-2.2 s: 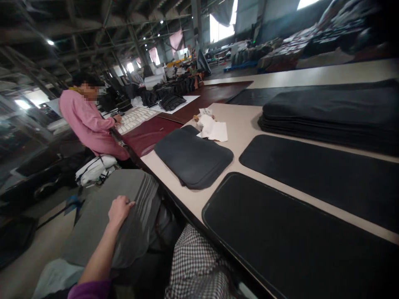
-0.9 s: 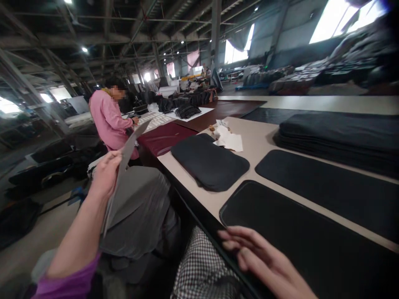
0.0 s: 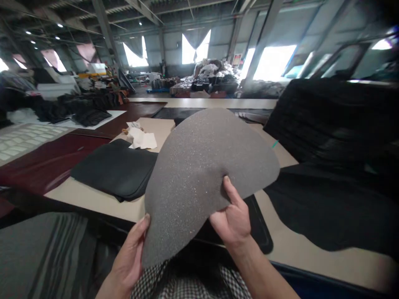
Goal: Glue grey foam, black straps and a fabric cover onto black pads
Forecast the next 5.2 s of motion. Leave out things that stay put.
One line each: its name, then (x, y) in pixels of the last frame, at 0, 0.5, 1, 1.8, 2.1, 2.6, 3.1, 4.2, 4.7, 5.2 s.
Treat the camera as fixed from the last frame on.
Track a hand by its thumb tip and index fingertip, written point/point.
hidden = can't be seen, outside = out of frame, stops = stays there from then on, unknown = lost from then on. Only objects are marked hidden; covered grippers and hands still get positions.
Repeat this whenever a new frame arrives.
grey foam sheet: (209, 170) (207, 189) (207, 199) (207, 201) (207, 199) (207, 202) (213, 205) (204, 202) (209, 203) (204, 201)
left hand: (148, 214)/(158, 212) (162, 195)/(156, 187) (161, 198)/(156, 188) (163, 198)/(158, 188) (163, 198)/(159, 188) (164, 199)/(160, 189) (163, 201)/(161, 188) (190, 210)/(196, 191) (192, 214)/(200, 195) (194, 213)/(200, 194)
right hand: (226, 177)/(215, 171) (260, 207)/(260, 198) (253, 223)/(266, 203) (254, 224)/(263, 208) (256, 224)/(264, 209) (252, 225)/(259, 209) (249, 228)/(256, 210) (263, 232)/(244, 220) (254, 199)/(247, 196) (262, 210)/(266, 216)

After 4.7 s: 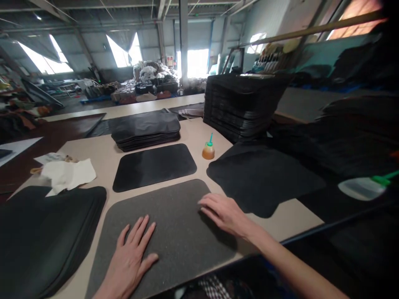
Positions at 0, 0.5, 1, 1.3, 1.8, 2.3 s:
right hand: (205, 205)/(199, 204) (217, 206)/(222, 211) (217, 203)/(222, 209) (219, 203)/(223, 210) (190, 252)/(175, 240) (186, 211)/(178, 198)

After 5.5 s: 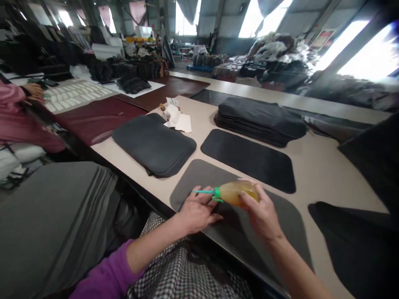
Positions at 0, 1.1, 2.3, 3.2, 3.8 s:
amber glue bottle with green nozzle: (237, 194) (197, 197) (214, 165) (249, 174) (311, 205)
left hand: (225, 220)/(221, 200) (214, 214)/(222, 202) (218, 217)/(222, 207) (219, 216)/(226, 209) (216, 216)/(227, 209)
right hand: (242, 193)/(241, 182) (196, 199)/(202, 185) (211, 169)/(217, 159) (241, 175)/(250, 167) (296, 203)/(310, 195)

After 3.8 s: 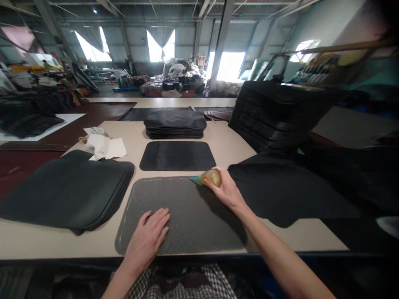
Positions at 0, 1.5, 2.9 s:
amber glue bottle with green nozzle: (211, 179) (294, 254) (212, 235)
left hand: (165, 228)/(172, 216) (161, 227)/(167, 215) (138, 225)/(142, 222)
right hand: (207, 180)/(212, 170) (294, 249)/(288, 235) (206, 241)/(206, 217)

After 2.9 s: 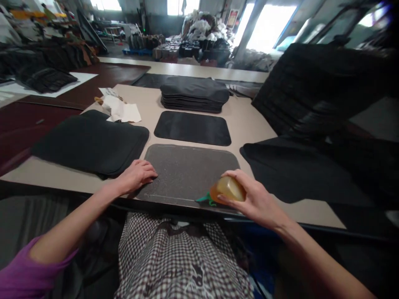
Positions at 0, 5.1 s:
amber glue bottle with green nozzle: (227, 192) (251, 129)
left hand: (155, 179)/(158, 178) (13, 145)/(11, 141)

